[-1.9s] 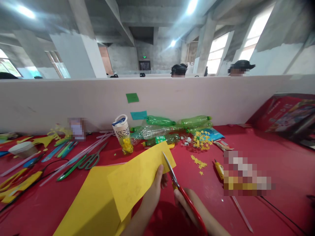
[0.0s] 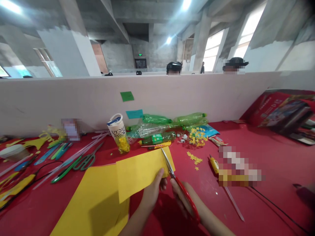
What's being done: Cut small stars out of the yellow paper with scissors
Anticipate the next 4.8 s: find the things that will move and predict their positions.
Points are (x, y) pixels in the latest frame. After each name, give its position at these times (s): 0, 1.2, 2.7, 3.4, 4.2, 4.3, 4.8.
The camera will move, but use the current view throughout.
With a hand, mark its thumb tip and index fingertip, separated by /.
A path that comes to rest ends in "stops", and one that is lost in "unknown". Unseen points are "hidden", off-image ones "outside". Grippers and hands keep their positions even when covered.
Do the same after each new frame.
red-handled scissors: (176, 180) (184, 171) (169, 192) (169, 191) (171, 189) stops
piece of yellow paper: (144, 172) (153, 175) (127, 177) (132, 178) (136, 179) (136, 180) (139, 182)
left hand: (162, 169)/(166, 185) (164, 182)/(163, 198) (144, 170)/(153, 180) (148, 171)/(157, 186) (152, 175)/(160, 190) (152, 174)/(159, 190) (156, 176)/(161, 195)
right hand: (171, 178)/(173, 192) (174, 178)/(181, 184) (162, 196)/(171, 207) (164, 193)/(171, 207) (165, 189)/(173, 204) stops

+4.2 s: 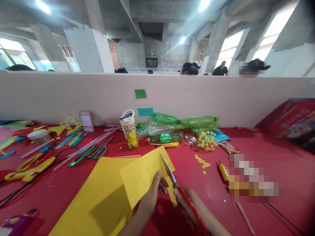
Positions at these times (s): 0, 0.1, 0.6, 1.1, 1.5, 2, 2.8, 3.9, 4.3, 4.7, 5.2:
red-handled scissors: (178, 188) (178, 188) (179, 187) (180, 184) (186, 177) (187, 181) (176, 190) (176, 189) (178, 187) (178, 185) (180, 184)
piece of yellow paper: (145, 174) (145, 174) (147, 176) (152, 176) (160, 177) (142, 166) (141, 166) (146, 169) (148, 170) (151, 171) (155, 172)
left hand: (160, 171)/(167, 187) (160, 171)/(166, 187) (165, 173)/(168, 192) (166, 175)/(172, 194) (175, 182)/(179, 205) (154, 166)/(159, 176) (153, 167)/(159, 177) (158, 170)/(164, 184) (160, 170)/(166, 186) (162, 172)/(168, 188) (166, 175)/(171, 193)
right hand: (173, 187)/(179, 203) (173, 187)/(178, 203) (173, 187)/(178, 202) (174, 183)/(180, 201) (176, 182)/(182, 191) (180, 189)/(188, 192) (172, 192)/(178, 206) (173, 189)/(178, 204) (173, 189)/(180, 203) (175, 186)/(179, 202) (176, 184)/(179, 200)

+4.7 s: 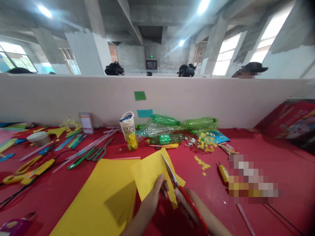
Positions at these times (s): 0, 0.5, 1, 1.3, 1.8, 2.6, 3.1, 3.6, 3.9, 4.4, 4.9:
red-handled scissors: (178, 187) (180, 186) (182, 185) (190, 178) (192, 177) (196, 176) (177, 192) stops
piece of yellow paper: (151, 172) (154, 174) (157, 175) (165, 176) (167, 179) (169, 175) (140, 161) (142, 162) (144, 163) stops
left hand: (162, 173)/(167, 190) (165, 177)/(171, 195) (168, 179)/(172, 197) (175, 185)/(177, 204) (166, 185)/(163, 201) (168, 180)/(167, 195) (145, 168)/(147, 178) (147, 170)/(149, 182) stops
right hand: (175, 188)/(179, 204) (176, 185)/(179, 202) (175, 182)/(178, 198) (180, 183)/(184, 193) (181, 180)/(188, 187) (190, 178)/(194, 190) (175, 205)/(182, 208) (173, 203)/(179, 210) (172, 199)/(177, 209) (172, 197)/(178, 208) (171, 199)/(181, 207)

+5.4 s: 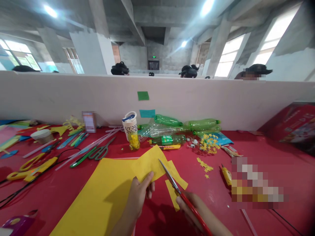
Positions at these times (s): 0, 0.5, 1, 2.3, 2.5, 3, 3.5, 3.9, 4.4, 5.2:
red-handled scissors: (180, 193) (180, 192) (180, 190) (189, 185) (189, 184) (182, 197) (179, 196) stops
piece of yellow paper: (149, 165) (152, 167) (156, 169) (168, 183) (159, 173) (144, 164) (150, 166) (150, 166) (152, 167) (155, 170)
left hand: (154, 172)/(153, 190) (157, 174)/(155, 193) (160, 176)/(157, 193) (172, 189)/(173, 203) (162, 179)/(164, 187) (149, 170)/(150, 174) (155, 173)/(156, 179) (154, 173)/(156, 179) (153, 172)/(156, 180) (157, 174)/(160, 188)
right hand: (175, 196)/(183, 210) (174, 196)/(183, 209) (176, 192)/(183, 208) (178, 190)/(182, 196) (181, 187)/(189, 195) (178, 206)/(185, 213) (175, 207)/(183, 215) (173, 201)/(182, 214) (174, 201)/(181, 215) (174, 198)/(184, 212)

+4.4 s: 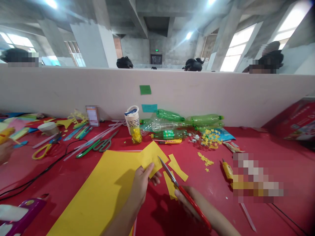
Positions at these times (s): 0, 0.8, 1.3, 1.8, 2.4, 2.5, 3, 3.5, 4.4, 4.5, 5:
red-handled scissors: (178, 186) (179, 185) (180, 185) (180, 183) (180, 181) (181, 181) (188, 177) (182, 185) (179, 189) stops
piece of yellow paper: (154, 159) (157, 162) (158, 164) (158, 164) (162, 167) (162, 169) (170, 179) (146, 156) (152, 158) (152, 157) (155, 160)
left hand: (154, 163)/(157, 171) (159, 166)/(161, 178) (161, 167)/(162, 178) (161, 168)/(163, 182) (166, 172)/(167, 186) (166, 172)/(168, 185) (175, 181)/(176, 194) (151, 161)/(148, 165) (155, 163)/(155, 165) stops
right hand: (174, 190)/(181, 203) (175, 188)/(184, 201) (174, 190)/(183, 200) (175, 188)/(184, 198) (175, 187)/(184, 197) (175, 185)/(184, 197) (177, 182)/(183, 187) (178, 195)/(189, 199) (174, 194)/(181, 204) (173, 193)/(182, 203) (173, 197)/(182, 205)

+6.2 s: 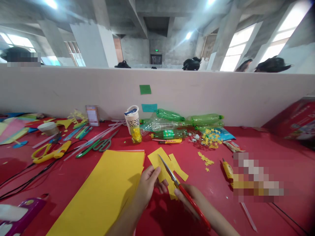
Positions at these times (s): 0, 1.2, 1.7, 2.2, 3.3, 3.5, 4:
red-handled scissors: (178, 186) (180, 185) (191, 180) (200, 194) (189, 176) stops
piece of yellow paper: (159, 163) (164, 173) (154, 166) (157, 167) (173, 186) (174, 191) (174, 187)
yellow paper strips: (174, 179) (174, 179) (174, 179) (174, 179) (170, 197) (172, 206) (171, 206)
left hand: (161, 167)/(161, 174) (169, 175)/(171, 178) (156, 168)/(153, 175) (161, 170)/(160, 176) (175, 189)/(174, 194) (177, 195)/(179, 199) (179, 188)/(181, 184)
right hand: (173, 191)/(180, 201) (173, 185)/(179, 200) (188, 185)/(198, 197) (200, 199)/(209, 200) (183, 181)/(185, 179) (183, 179)/(187, 178) (181, 179)/(186, 176)

